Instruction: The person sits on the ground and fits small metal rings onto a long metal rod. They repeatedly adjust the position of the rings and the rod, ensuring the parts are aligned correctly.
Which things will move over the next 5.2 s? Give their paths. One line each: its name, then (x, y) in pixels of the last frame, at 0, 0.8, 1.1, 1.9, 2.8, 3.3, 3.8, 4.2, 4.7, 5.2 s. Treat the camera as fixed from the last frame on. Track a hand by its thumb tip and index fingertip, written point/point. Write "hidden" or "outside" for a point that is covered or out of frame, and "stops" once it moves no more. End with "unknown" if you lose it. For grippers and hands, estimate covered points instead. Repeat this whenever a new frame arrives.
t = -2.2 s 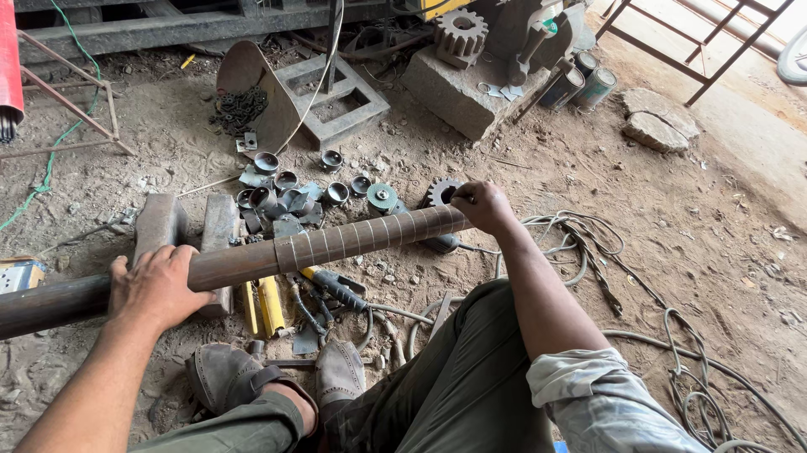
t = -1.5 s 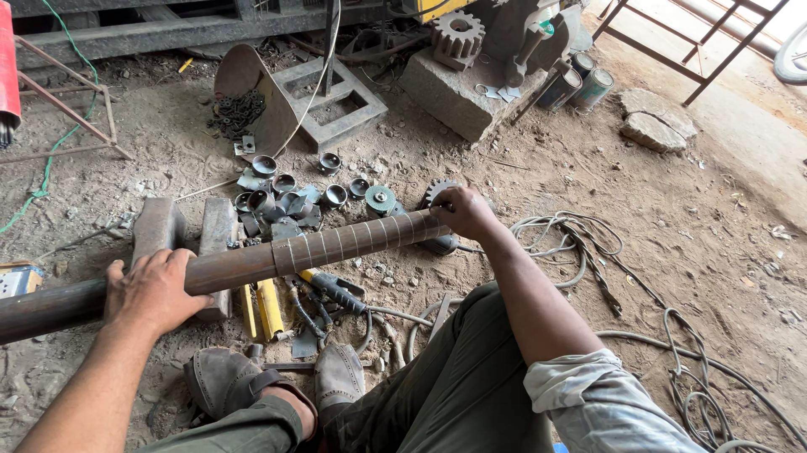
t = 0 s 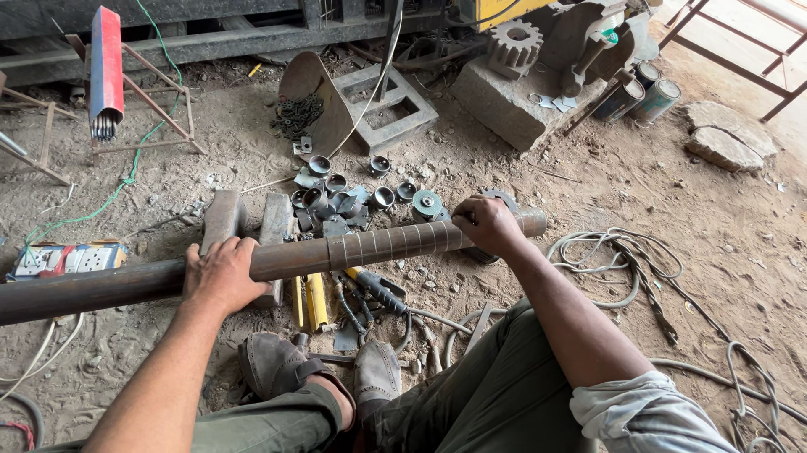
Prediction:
long metal pipe: (288, 260) (286, 261) (288, 261) (291, 261) (293, 262) (297, 264) (297, 267) (289, 260) (263, 256) (290, 278)
metal ring sleeve: (337, 253) (341, 253) (342, 252) (346, 251) (351, 252) (357, 255) (358, 257) (349, 251) (343, 245) (360, 263)
left hand: (272, 293)/(255, 247) (277, 292)/(258, 247) (277, 293)/(259, 247) (281, 292)/(260, 243) (282, 293)/(264, 244) (284, 294)/(265, 243) (284, 296)/(269, 249) (276, 288)/(265, 242) (287, 281)/(290, 223) (328, 306)/(316, 256)
right hand: (456, 219)/(457, 217) (430, 230)/(434, 227) (426, 224)/(430, 224) (411, 225)/(413, 227) (382, 233)/(386, 231) (370, 238)/(372, 237) (370, 227)/(375, 226) (340, 201)/(343, 202) (339, 205)/(340, 201) (349, 239)/(347, 235)

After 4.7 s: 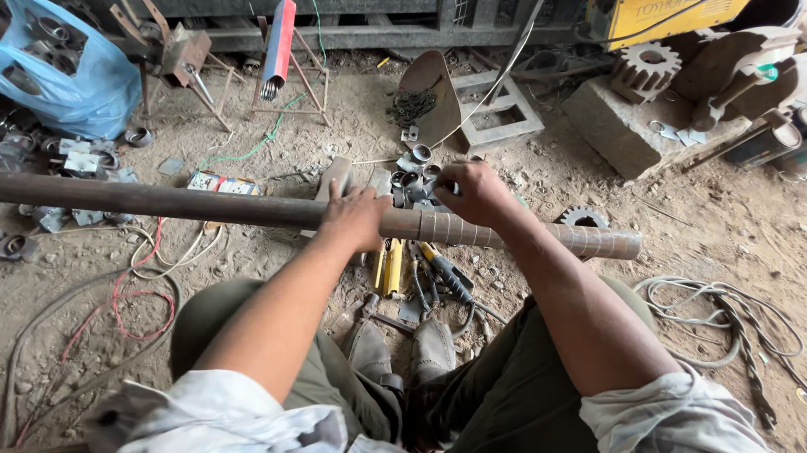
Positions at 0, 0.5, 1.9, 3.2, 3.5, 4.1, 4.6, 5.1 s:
long metal pipe: (359, 219) (375, 245) (383, 248) (380, 244) (379, 243) (376, 237) stops
metal ring sleeve: (427, 226) (438, 246) (444, 249) (440, 247) stops
left hand: (374, 245)/(387, 197) (401, 278)/(400, 232) (387, 256)/(398, 239) (383, 257)/(394, 236) (385, 256)/(396, 234) (386, 255)/(395, 232) (386, 255)/(394, 234) (389, 249)/(392, 232)
right hand: (434, 188)/(436, 186) (434, 223)/(433, 219) (438, 229)/(438, 224) (433, 229)/(435, 225) (434, 228)/(436, 222) (432, 227)/(434, 223) (433, 228)/(435, 223) (430, 220)/(434, 217)

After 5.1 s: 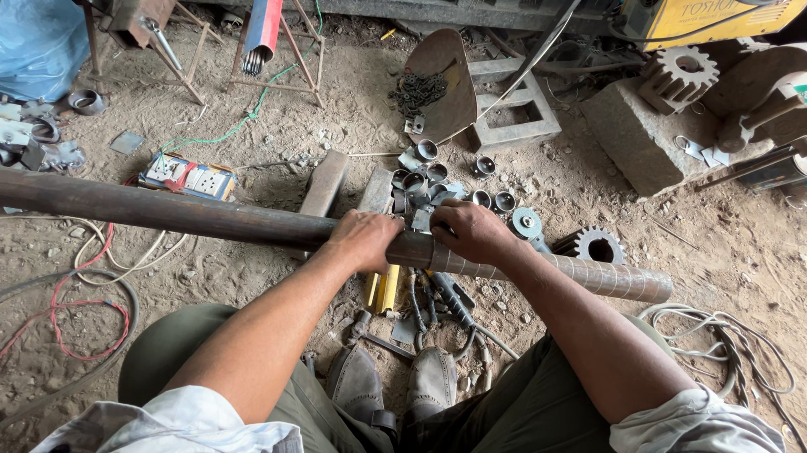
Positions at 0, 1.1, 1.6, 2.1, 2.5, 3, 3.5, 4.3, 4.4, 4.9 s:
left hand: (384, 256)/(388, 237) (387, 282)/(385, 245) (373, 245)/(386, 231) (384, 271)/(385, 235) (377, 258)/(386, 237) (385, 273)/(389, 235) (383, 266)/(385, 238) (385, 268)/(383, 234) (383, 265)/(382, 234) (385, 261)/(387, 231)

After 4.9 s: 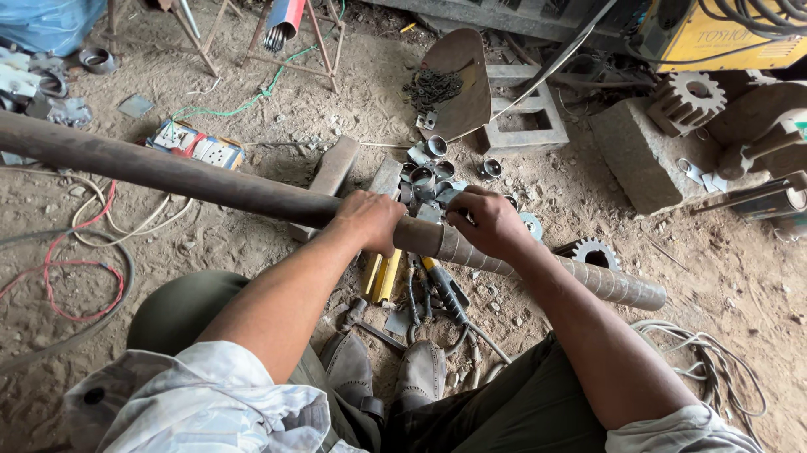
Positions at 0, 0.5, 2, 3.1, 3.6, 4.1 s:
left hand: (385, 252)/(390, 222) (387, 253)/(391, 221) (381, 251)/(386, 224) (384, 246)/(390, 222) (393, 260)/(393, 219) (436, 218)/(434, 209)

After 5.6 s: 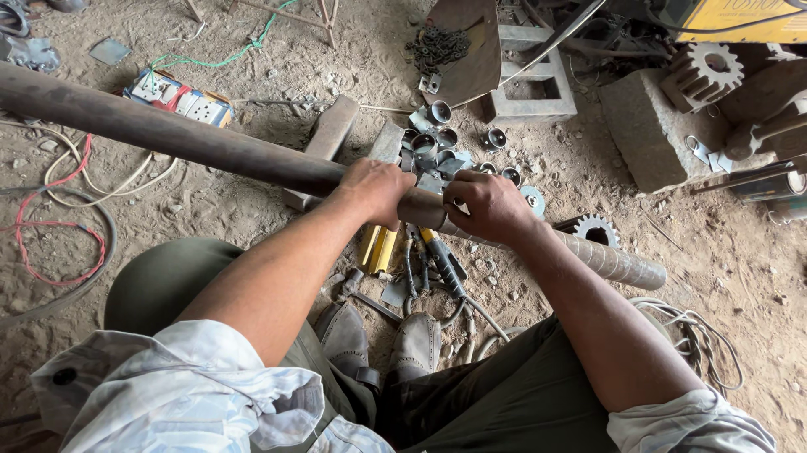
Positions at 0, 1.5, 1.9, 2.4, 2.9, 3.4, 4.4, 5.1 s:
left hand: (393, 229)/(398, 191) (388, 223)/(395, 192) (387, 224)/(393, 191) (385, 219)/(387, 192) (377, 203)/(388, 185) (384, 222)/(396, 188) (381, 197)/(387, 185) (380, 219)/(383, 187)
right hand: (447, 204)/(451, 201) (448, 197)/(455, 195) (450, 203)/(453, 199) (446, 190)/(451, 188) (446, 189)/(450, 184) (447, 205)/(449, 197) stops

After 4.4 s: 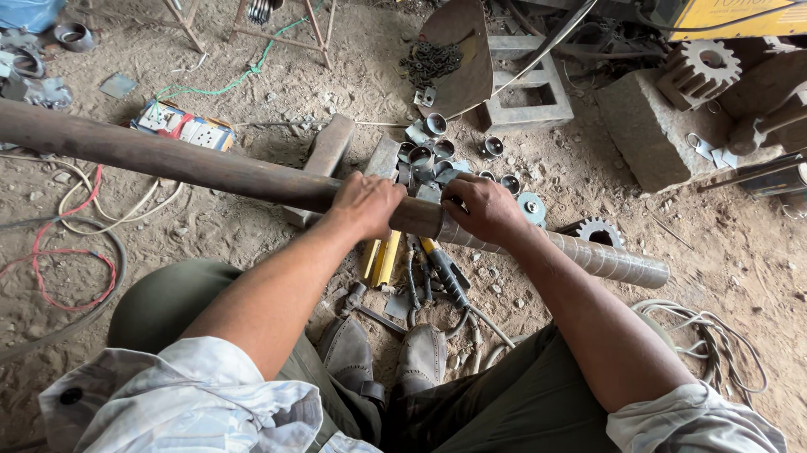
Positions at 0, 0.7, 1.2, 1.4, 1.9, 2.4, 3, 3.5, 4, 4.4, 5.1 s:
left hand: (382, 210)/(387, 198) (381, 232)/(383, 200) (378, 233)/(385, 199) (379, 244)/(384, 210) (376, 222)/(391, 197) (383, 199)/(391, 190) (383, 243)/(383, 207) (378, 233)/(387, 204) (372, 209)/(387, 195) (375, 229)/(379, 205) (369, 210)/(383, 199)

